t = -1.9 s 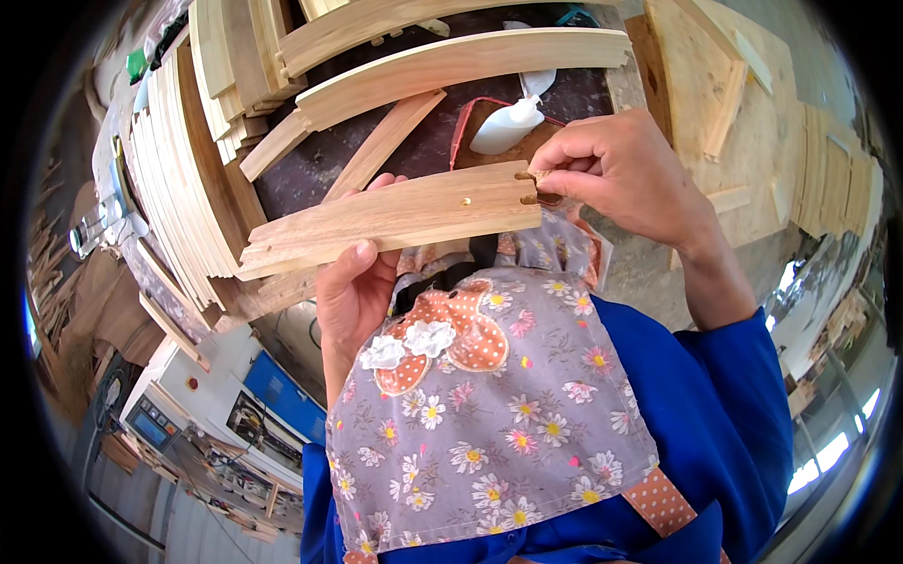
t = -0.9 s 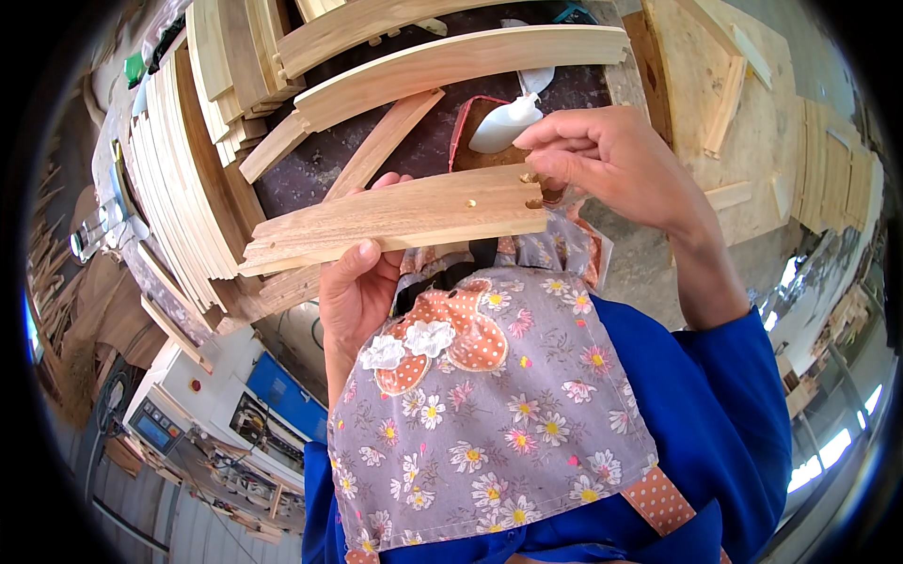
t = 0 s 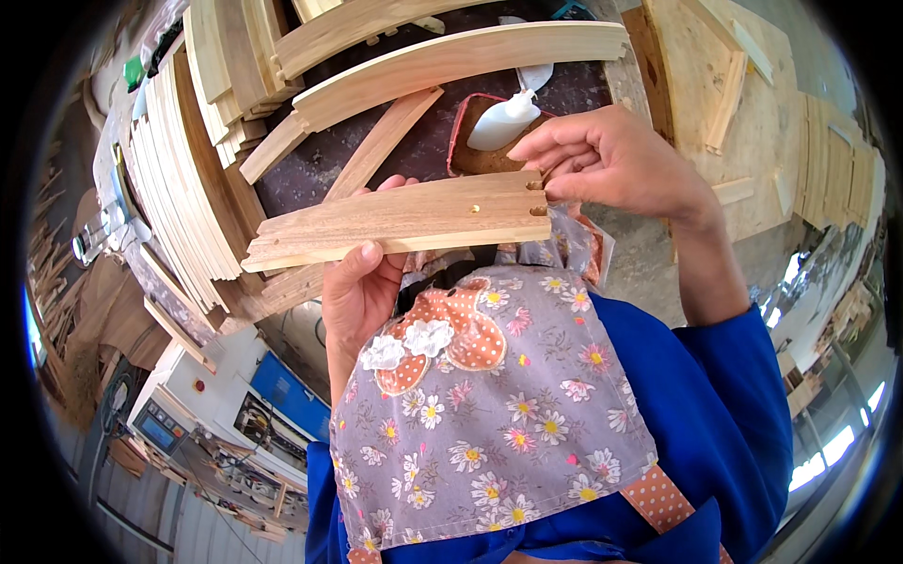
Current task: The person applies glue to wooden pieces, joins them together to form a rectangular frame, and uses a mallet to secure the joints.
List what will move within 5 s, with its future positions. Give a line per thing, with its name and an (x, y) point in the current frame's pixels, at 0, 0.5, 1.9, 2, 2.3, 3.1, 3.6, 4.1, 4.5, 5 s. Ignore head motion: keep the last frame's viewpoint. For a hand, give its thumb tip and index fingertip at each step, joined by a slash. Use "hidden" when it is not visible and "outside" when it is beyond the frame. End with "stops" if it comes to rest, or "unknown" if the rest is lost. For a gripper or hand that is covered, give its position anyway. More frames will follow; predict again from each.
wooden slat with two end notches: (402, 220) (403, 222) (389, 211) (391, 210) (393, 207) (395, 208) (400, 211) (397, 213) (382, 212) (374, 212)
left hand: (375, 241)/(371, 188) (381, 244)/(373, 191) (359, 236)/(354, 186) (362, 234)/(356, 185) (365, 229)/(360, 182) (369, 231)/(363, 180) (375, 233)/(367, 178) (368, 235)/(366, 183) (344, 239)/(354, 189) (334, 239)/(344, 189)
right hand: (554, 183)/(522, 153) (550, 186)/(524, 167) (551, 176)/(546, 166) (551, 180)/(547, 168) (552, 191)/(534, 173) (539, 194)/(527, 149) (553, 167)/(532, 132) (561, 148)/(550, 128) (549, 163)/(555, 168) (524, 176)/(537, 176)

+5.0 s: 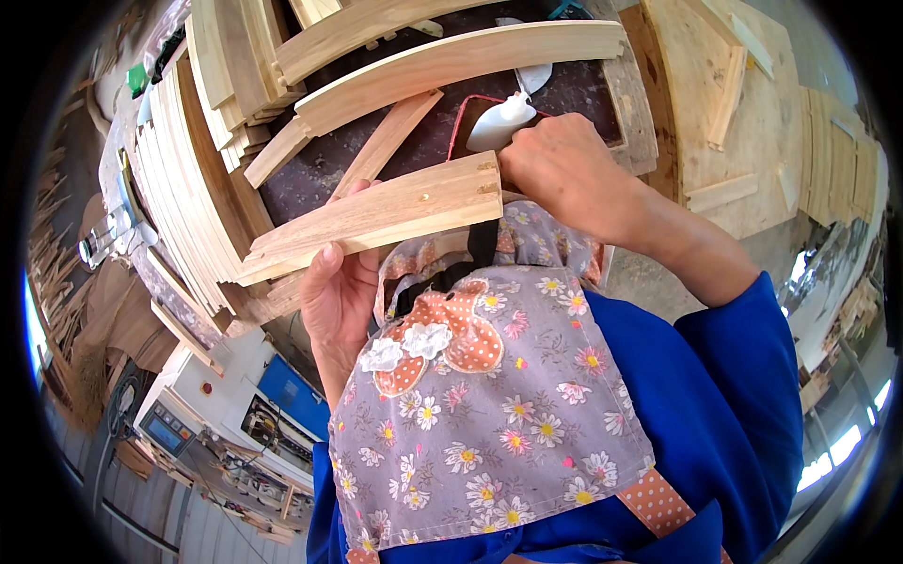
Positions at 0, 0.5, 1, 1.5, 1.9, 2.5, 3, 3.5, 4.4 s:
wooden slat with two end notches: (374, 214) (383, 211) (387, 211) (392, 216) stops
left hand: (334, 241)/(345, 192) (349, 235)/(354, 186) (349, 231)/(360, 186) (360, 241)/(362, 189) (363, 242)/(364, 188) (369, 244)/(367, 190) stops
right hand: (522, 176)/(535, 176) (536, 167)/(536, 160) (540, 147)/(529, 129) (531, 177)/(510, 151) (533, 178)/(512, 154) (532, 183)/(510, 158) (542, 190)/(515, 170) (544, 185)/(511, 160) (546, 179)/(520, 151)

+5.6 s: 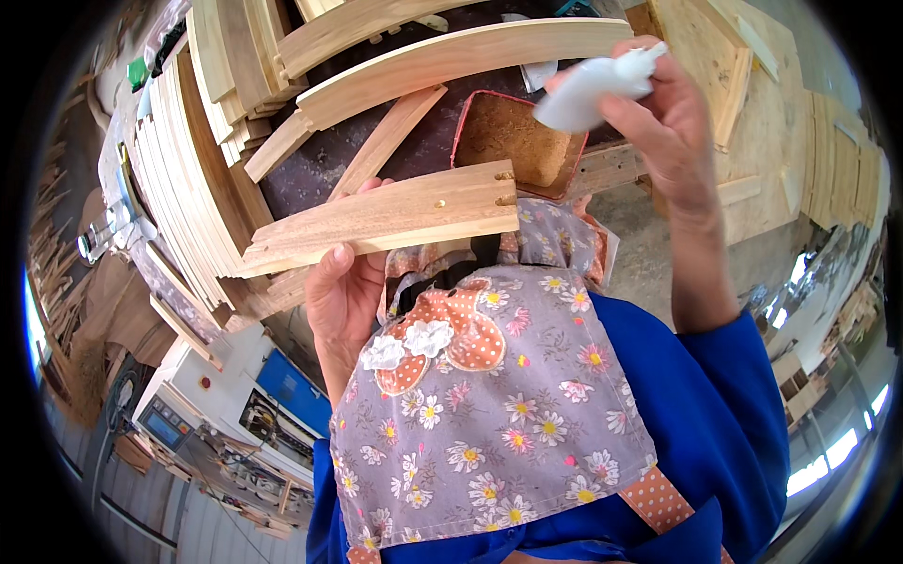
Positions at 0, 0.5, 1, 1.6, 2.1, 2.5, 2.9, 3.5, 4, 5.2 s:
wooden slat with two end notches: (382, 217) (387, 216) (390, 216) (392, 217) (394, 218) (400, 219) (402, 222) (405, 226) stops
white plastic glue bottle: (593, 90) (625, 201) (617, 207) (605, 222) (604, 228) (615, 215) (628, 227) (603, 258) (590, 268) (626, 223)
left hand: (350, 244)/(351, 191) (354, 245)/(352, 188) (358, 246)/(356, 187) (359, 246)/(360, 187) (360, 246)/(366, 186) (348, 237)/(372, 191) stops
right hand: (602, 100)/(595, 67) (631, 206)/(611, 177) (633, 208)/(612, 187) (645, 230)/(614, 195) (646, 237)/(615, 199) (646, 218)/(623, 185) (642, 237)/(616, 197) (641, 253)/(608, 220) (646, 266)/(602, 227) (654, 230)/(622, 193)

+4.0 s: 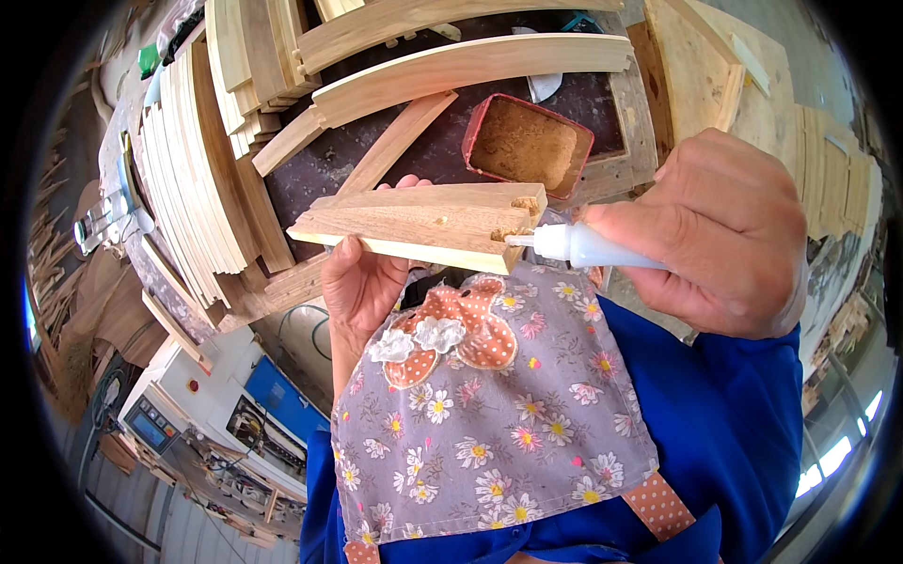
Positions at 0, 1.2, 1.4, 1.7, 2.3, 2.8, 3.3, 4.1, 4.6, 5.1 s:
wooden slat with two end notches: (416, 224) (414, 225) (414, 225) (414, 228) (415, 228) (415, 227) (414, 226) (356, 223) (351, 221) (346, 221)
white plastic glue bottle: (607, 247) (635, 210) (625, 215) (616, 222) (615, 229) (616, 223) (618, 225) (608, 115) (582, 101) (524, 118)
right hand: (652, 251)/(616, 209) (657, 220)/(630, 184) (653, 217)/(623, 187) (647, 224)/(620, 187) (659, 243)/(631, 198) (660, 239)/(634, 192) (659, 246)/(628, 200) (611, 146)/(590, 69) (577, 120)/(571, 71) (528, 130)/(532, 89)

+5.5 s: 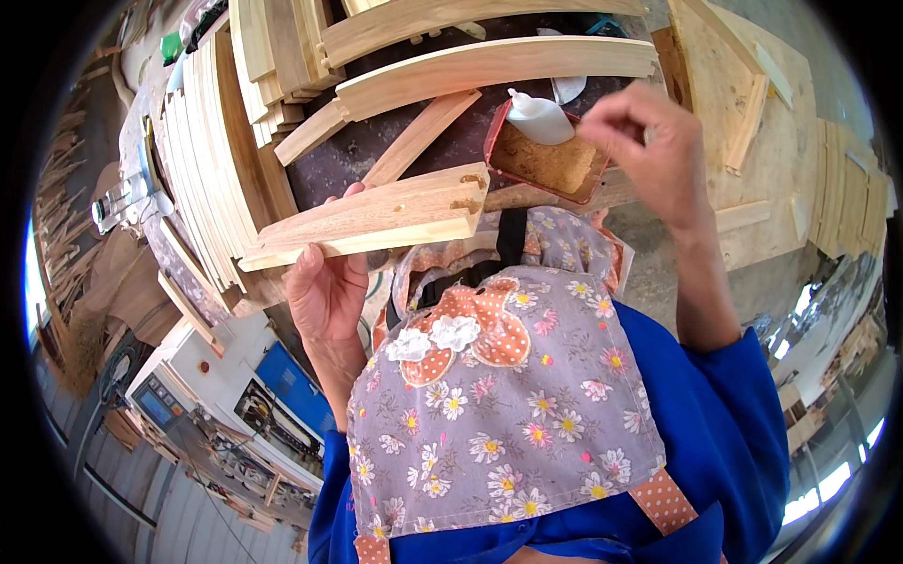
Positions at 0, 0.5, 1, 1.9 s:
wooden slat with two end notches: (368, 216) (370, 218) (384, 211) (387, 212)
right hand: (588, 136)/(595, 126) (557, 172)/(564, 177) (539, 182)/(538, 164) (576, 176)/(577, 181)

